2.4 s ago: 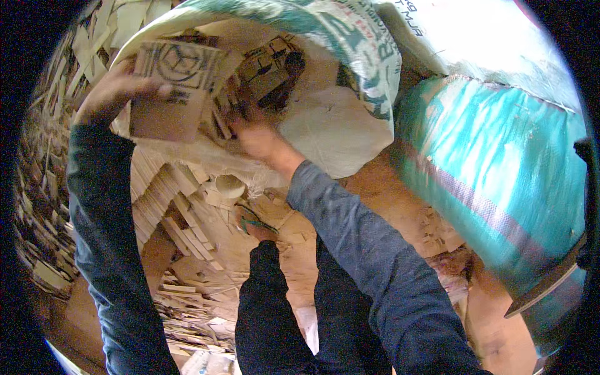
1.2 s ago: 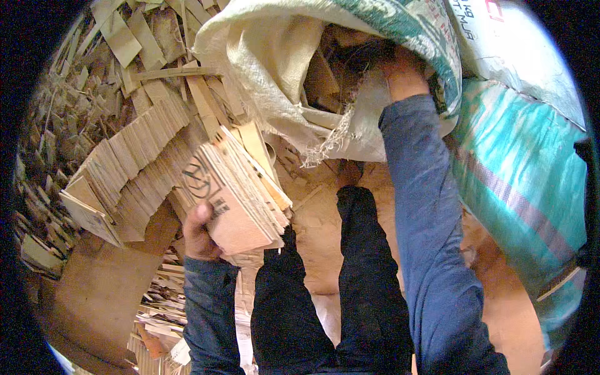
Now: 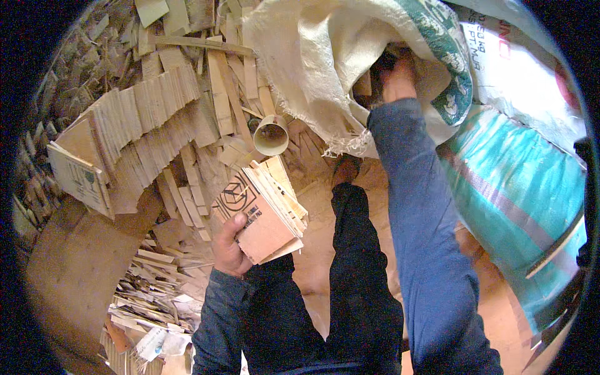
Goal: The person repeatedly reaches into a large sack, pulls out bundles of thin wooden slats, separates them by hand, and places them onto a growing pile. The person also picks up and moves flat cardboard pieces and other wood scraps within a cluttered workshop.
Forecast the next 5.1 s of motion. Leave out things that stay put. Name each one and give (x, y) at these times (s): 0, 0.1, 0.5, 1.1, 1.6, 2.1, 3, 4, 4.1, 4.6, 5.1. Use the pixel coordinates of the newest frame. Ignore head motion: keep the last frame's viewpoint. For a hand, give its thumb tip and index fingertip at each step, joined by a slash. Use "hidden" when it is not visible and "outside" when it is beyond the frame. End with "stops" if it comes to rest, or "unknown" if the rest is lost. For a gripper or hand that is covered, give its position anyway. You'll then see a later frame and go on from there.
white woven sack with green print: (356, 70) (361, 64) (334, 45) stops
stack of thin plywood squares with printed marks: (262, 212) (262, 212) (247, 224) outside hidden (90, 365) (100, 370) (99, 366) stops
small bunch of pale plywood pieces with black lines: hidden (393, 68) (418, 124) outside hidden hidden hidden hidden hidden hidden hidden
left hand: (234, 213)/(253, 201) (232, 217)/(253, 202) (240, 230)/(236, 208) unknown
right hand: (395, 38)/(388, 31) (407, 47)/(400, 39) (445, 135)/(429, 117) outside unknown

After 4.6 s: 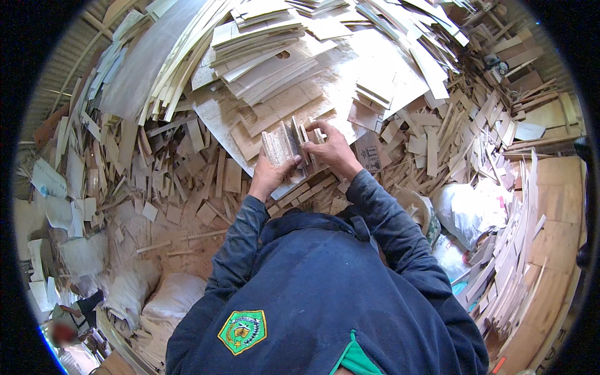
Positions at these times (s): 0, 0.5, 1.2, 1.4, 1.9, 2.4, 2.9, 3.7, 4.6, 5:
white woven sack with green print: (418, 214) (418, 214) (418, 214) (418, 214) (418, 214) (418, 214) (418, 214) (418, 214) (411, 223) (397, 223)
stack of thin plywood squares with printed marks: (290, 146) (286, 144) (288, 147) (289, 147) (288, 146) (292, 146) (292, 141) (302, 137) hidden hidden
left hand: (299, 159)/(277, 140) (295, 162)/(277, 140) (297, 167)/(280, 143) (299, 166)/(282, 144) (298, 172)/(280, 144) (303, 175)/(280, 144) (288, 168)/(270, 145) (297, 143)/(298, 118) (405, 233)/(408, 233) (412, 207)/(411, 204)
right hand: (306, 145)/(310, 129) (293, 153)/(298, 141) (294, 153)/(297, 139) (293, 156)/(297, 139) (284, 160)/(289, 137) (288, 157)/(288, 126) (286, 156)/(308, 106) (318, 140)/(329, 145) (399, 233)/(397, 230) (400, 217)/(401, 214)

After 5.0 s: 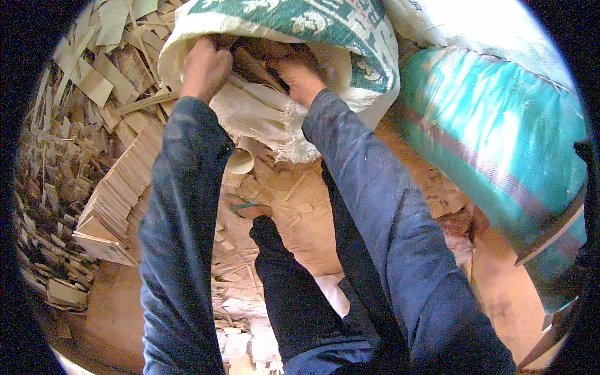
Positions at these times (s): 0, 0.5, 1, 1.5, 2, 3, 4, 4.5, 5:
stack of plain thin plywood squares: (258, 70) (266, 88) (295, 96) (293, 123) (288, 182) (252, 233) (229, 242) (233, 232) (247, 127)
left hand: (225, 49)/(223, 41) (245, 29)/(244, 25) (290, 113)/(262, 92) (313, 140)/(278, 79) (277, 151)/(303, 146) (262, 238)/(246, 185) (225, 247)/(217, 199) (234, 238)/(221, 189) (262, 145)/(250, 82)
right hand: (265, 63)/(261, 55) (271, 116)/(288, 90) (296, 121)/(314, 97) (294, 169)/(315, 134) (294, 236)/(296, 117) (257, 263)/(242, 190) (239, 264)/(214, 220) (263, 127)/(257, 105) (293, 74)/(286, 71)

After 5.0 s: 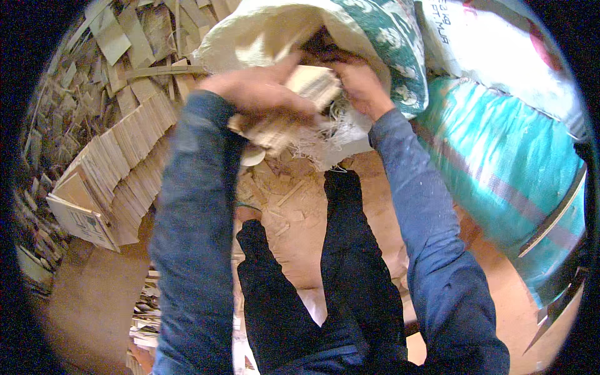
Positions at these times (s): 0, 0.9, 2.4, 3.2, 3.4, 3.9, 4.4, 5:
white woven sack with green print: (319, 61) (314, 67) (314, 67) (324, 74) (317, 72) (323, 87) (323, 87) (323, 81)
stack of plain thin plywood squares: (289, 108) (243, 174) (277, 164) (266, 91) (248, 99) (273, 169) (280, 165) (279, 156)
tan plywood square: hidden (330, 106) (325, 120) hidden hidden hidden hidden hidden
thin plywood square: hidden hidden hidden hidden hidden (350, 94) (293, 159) hidden
left hand: (312, 125)/(296, 68) (260, 178)/(238, 121) (274, 135)/(292, 135) (280, 107)/(251, 58) (271, 105)/(241, 45) (287, 161)/(275, 142) (293, 163)/(289, 148) (286, 148)/(290, 141)
right hand: (326, 75)/(319, 71) (341, 124)/(348, 112) (361, 106)/(347, 96) (334, 77)/(334, 67) (323, 82)/(325, 63) (370, 116)/(369, 104) (307, 194)/(303, 160) (329, 87)/(329, 69)

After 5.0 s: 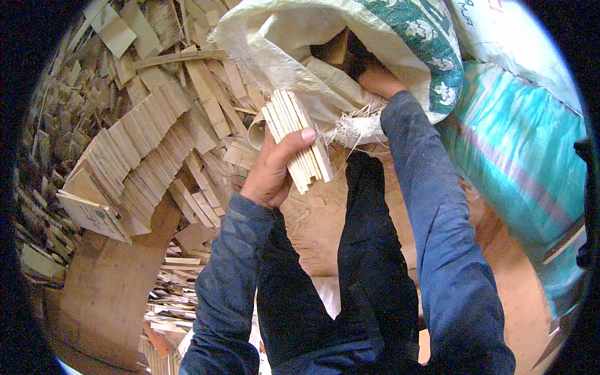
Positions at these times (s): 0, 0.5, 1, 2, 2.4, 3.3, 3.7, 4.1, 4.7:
white woven sack with green print: (342, 61) (332, 51) stops
stack of plain thin plywood squares: (296, 141) (322, 154) (296, 134) (285, 180) (270, 178) (142, 354) (225, 274) (280, 232) (251, 235)
thin plywood square: hidden (359, 69) (357, 128) (302, 184) (288, 180) hidden hidden hidden hidden
pale plywood square: hidden hidden hidden hidden (363, 105) outside (249, 303) (301, 241) hidden
left hand: (303, 132)/(308, 124) (344, 169)/(320, 98) (304, 134)/(312, 120) (279, 190)/(296, 157) (269, 191)/(279, 157) outside/(52, 259) (229, 336)/(203, 220) (250, 214)/(295, 200) (244, 234)/(265, 204)
right hand: (349, 68)/(348, 50) (360, 83)/(372, 64) (370, 138)/(384, 88) (370, 65)/(364, 50) (400, 124)/(401, 106) outside (274, 361)/(255, 285) (311, 247)/(302, 209) (252, 311)/(267, 233)

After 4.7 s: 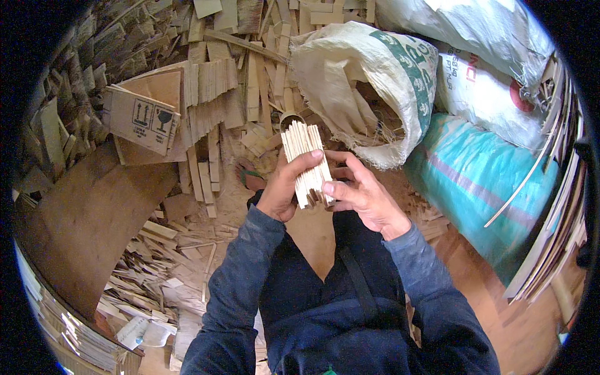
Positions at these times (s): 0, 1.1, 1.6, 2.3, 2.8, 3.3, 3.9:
stack of plain thin plywood squares: (307, 164) outside outside (82, 350) (84, 323) (84, 315) (80, 312)

